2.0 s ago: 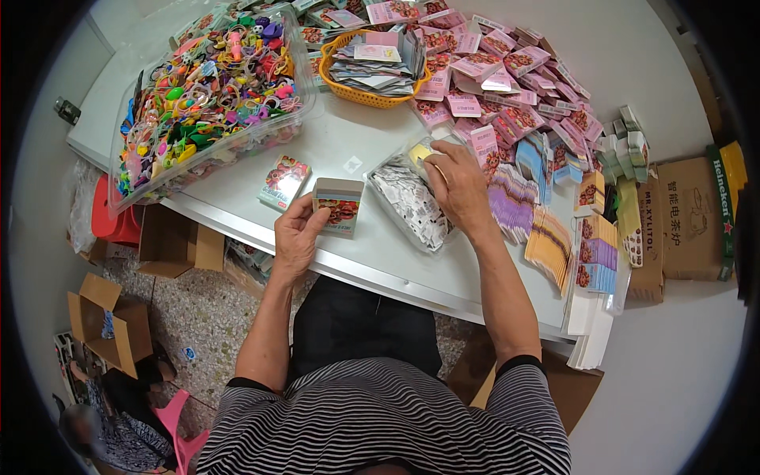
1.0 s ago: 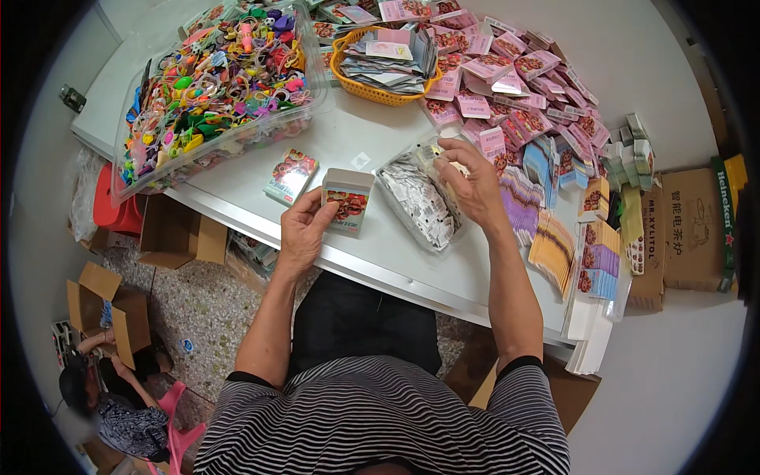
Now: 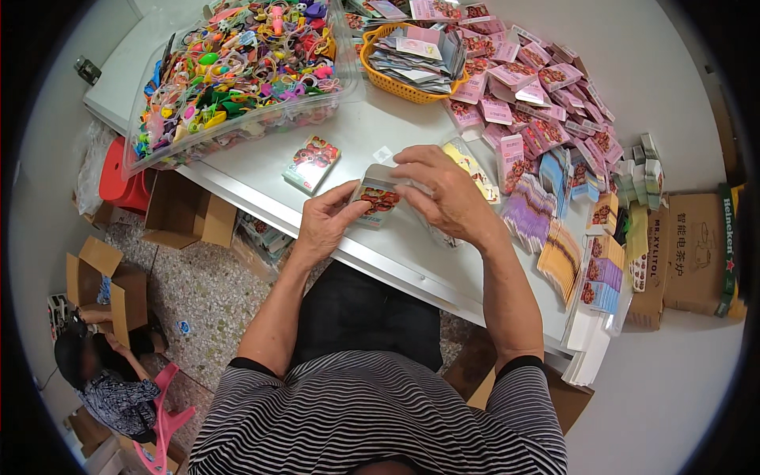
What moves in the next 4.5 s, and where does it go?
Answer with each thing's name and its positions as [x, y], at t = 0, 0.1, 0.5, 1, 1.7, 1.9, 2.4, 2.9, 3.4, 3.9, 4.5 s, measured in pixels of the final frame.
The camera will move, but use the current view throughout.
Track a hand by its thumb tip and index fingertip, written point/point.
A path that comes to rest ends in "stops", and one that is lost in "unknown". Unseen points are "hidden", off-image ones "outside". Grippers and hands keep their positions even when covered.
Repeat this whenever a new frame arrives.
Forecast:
small green printed carton: [378, 199] [379, 199] [382, 197] [383, 198] [381, 196] [383, 196] [381, 198] [379, 201] [363, 194] [341, 188] [329, 187]
left hand: [366, 204]/[367, 183] [366, 205]/[366, 183] [369, 204]/[368, 182] [370, 204]/[367, 182] [367, 202]/[366, 183] [369, 202]/[369, 181] [368, 205]/[368, 183] [365, 206]/[365, 185] [346, 205]/[347, 183] [324, 199]/[329, 178] [314, 196]/[319, 177]
right hand: [403, 191]/[399, 179] [416, 181]/[413, 170] [464, 172]/[466, 165] [449, 160]/[449, 153] [441, 158]/[440, 150] [439, 160]/[438, 153] [461, 161]/[462, 153] [409, 193]/[407, 182] [359, 112]/[359, 104] [287, 76]/[290, 70] [268, 33]/[265, 47]

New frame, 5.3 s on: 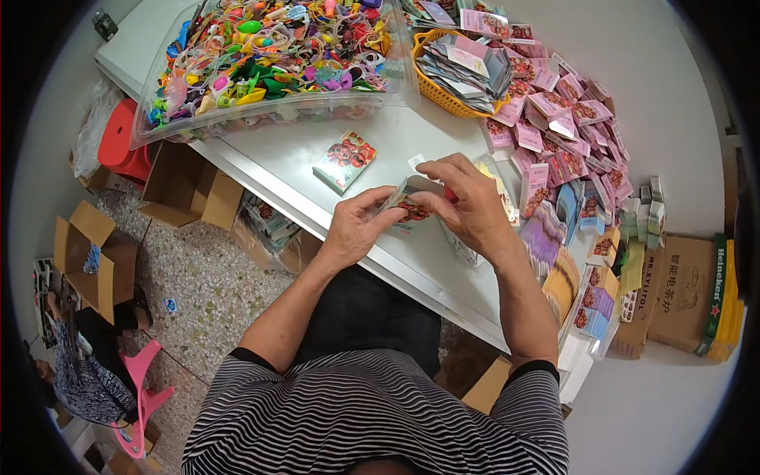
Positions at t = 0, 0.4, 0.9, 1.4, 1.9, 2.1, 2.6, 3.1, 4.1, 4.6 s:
small green printed carton: [412, 204] [412, 202] [410, 200] [414, 205] [400, 211] [398, 207] [398, 219] [395, 223] [410, 225] [406, 223]
small red plastic toy: [450, 194] [435, 192] [420, 191] [424, 204] hidden hidden hidden hidden hidden hidden
left hand: [400, 214]/[402, 191] [401, 211]/[403, 190] [396, 212]/[398, 190] [399, 219]/[399, 198] [373, 212]/[387, 190] [373, 201]/[384, 191] [377, 213]/[388, 202] [377, 220]/[389, 212] [389, 216]/[397, 207] [385, 218]/[392, 206]
right hand: [419, 198]/[423, 169] [456, 186]/[440, 170] [435, 191]/[436, 172] [445, 202]/[452, 182] [416, 219]/[411, 205] [427, 211]/[413, 195] [421, 226]/[407, 211] [397, 226]/[400, 210] [431, 231]/[435, 222] [426, 230]/[432, 223]

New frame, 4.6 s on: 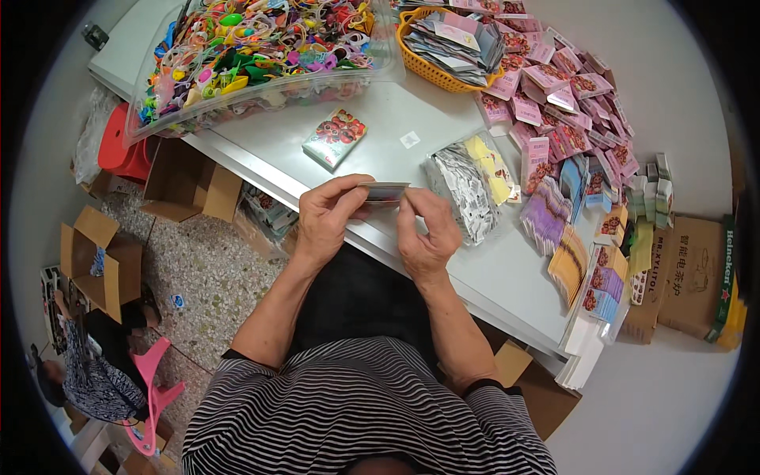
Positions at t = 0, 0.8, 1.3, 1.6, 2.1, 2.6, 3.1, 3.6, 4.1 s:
small green printed carton: [384, 195] [379, 202] [381, 192] [380, 192] [384, 199] [402, 193] [535, 278] [623, 338] [622, 337]
left hand: [361, 191]/[369, 178] [356, 197]/[369, 189] [367, 193]/[374, 175] [366, 194]/[372, 179] [369, 202]/[376, 190] [392, 199]/[396, 180] [492, 260]/[507, 224] [483, 228]/[477, 218] [495, 238]/[488, 231]
right hand: [406, 200]/[410, 192] [397, 215]/[395, 199] [394, 212]/[395, 193] [395, 210]/[394, 193] [396, 214]/[395, 201] [414, 214]/[420, 200] [547, 297]/[562, 279] [625, 346]/[628, 344] [623, 344]/[625, 343]

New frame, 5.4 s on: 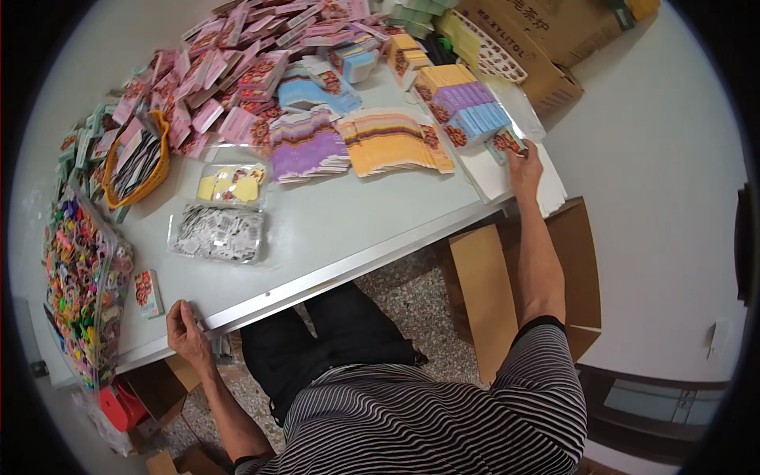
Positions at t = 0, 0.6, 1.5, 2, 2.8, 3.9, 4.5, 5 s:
small green printed carton: [505, 144] [496, 176] [498, 160] [498, 160] [498, 160] [498, 160] hidden hidden
small green printed carton: [147, 293] [147, 293] [202, 304] [406, 190] [495, 156] [501, 170] hidden hidden
left hand: [183, 306]/[182, 301] [159, 346]/[157, 343] [162, 385]/[136, 375] [178, 328]/[158, 314] [171, 297]/[168, 296] [151, 319]/[149, 318] [111, 307]/[111, 306] [99, 279]/[98, 280]
right hand: [508, 148]/[522, 139] [494, 179]/[515, 167] [226, 368]/[195, 372] [382, 237]/[402, 210] [499, 161]/[510, 163] [481, 179]/[508, 164] [125, 188]/[123, 165] [67, 205]/[66, 197]

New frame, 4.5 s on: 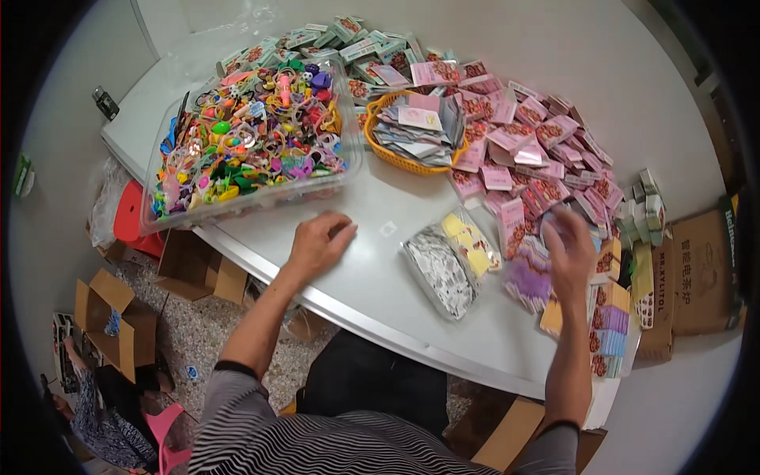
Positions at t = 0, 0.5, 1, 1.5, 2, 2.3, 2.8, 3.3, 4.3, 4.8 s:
small green printed carton: hidden hidden [347, 45] [344, 178] [340, 252] [338, 241] [330, 248] [328, 266] [309, 264] [310, 256]
flat silver and pink sachet: [419, 118] [419, 118] [419, 118] [419, 118] [419, 118] [427, 103] [433, 120] [361, 226] hidden hidden
left hand: [353, 229]/[347, 225] [344, 181]/[340, 179] [333, 181]/[329, 178] [336, 230]/[321, 192] [337, 269]/[331, 248] [336, 257]/[330, 235] [325, 265]/[321, 242] [322, 283]/[321, 261] [307, 281]/[305, 260] [303, 276]/[301, 256]
right hand: [549, 228]/[557, 210] [345, 70]/[347, 62] [352, 53]/[358, 49] [349, 192]/[343, 171] [431, 157]/[434, 124] [409, 124]/[408, 100] [427, 117]/[426, 110] [344, 242]/[343, 233] [303, 259]/[295, 237] [255, 180]/[250, 167]

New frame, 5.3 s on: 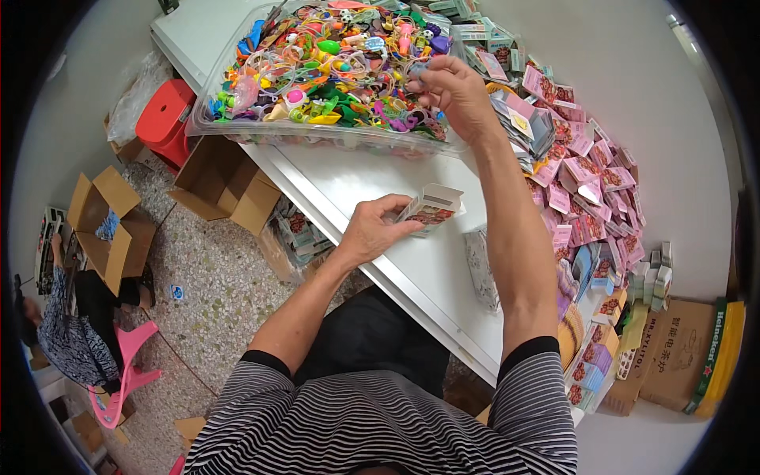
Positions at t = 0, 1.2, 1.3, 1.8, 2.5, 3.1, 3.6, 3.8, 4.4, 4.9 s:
small green printed carton: [432, 209] [440, 219] [442, 221] [443, 217] [435, 202] [442, 214] [443, 216] [445, 215] [448, 218] [440, 219]
small translucent blue trinket: [417, 72] hidden hidden hidden [450, 266] [448, 288] hidden hidden hidden [443, 298]
left hand: [418, 227]/[417, 207] [431, 237]/[430, 215] [435, 237]/[436, 215] [436, 236]/[436, 214] [429, 219]/[420, 201] [433, 230]/[426, 210] [434, 233]/[427, 214] [435, 234]/[429, 214] [440, 235]/[433, 215] [431, 237]/[424, 216]
right hand: [426, 63]/[419, 63] [463, 215]/[461, 205] [462, 223]/[461, 204] [464, 222]/[458, 202] [451, 272]/[458, 255] [441, 296]/[449, 279] [455, 299]/[457, 295] [456, 300]/[454, 292] [453, 311]/[458, 304] [453, 312]/[459, 292]

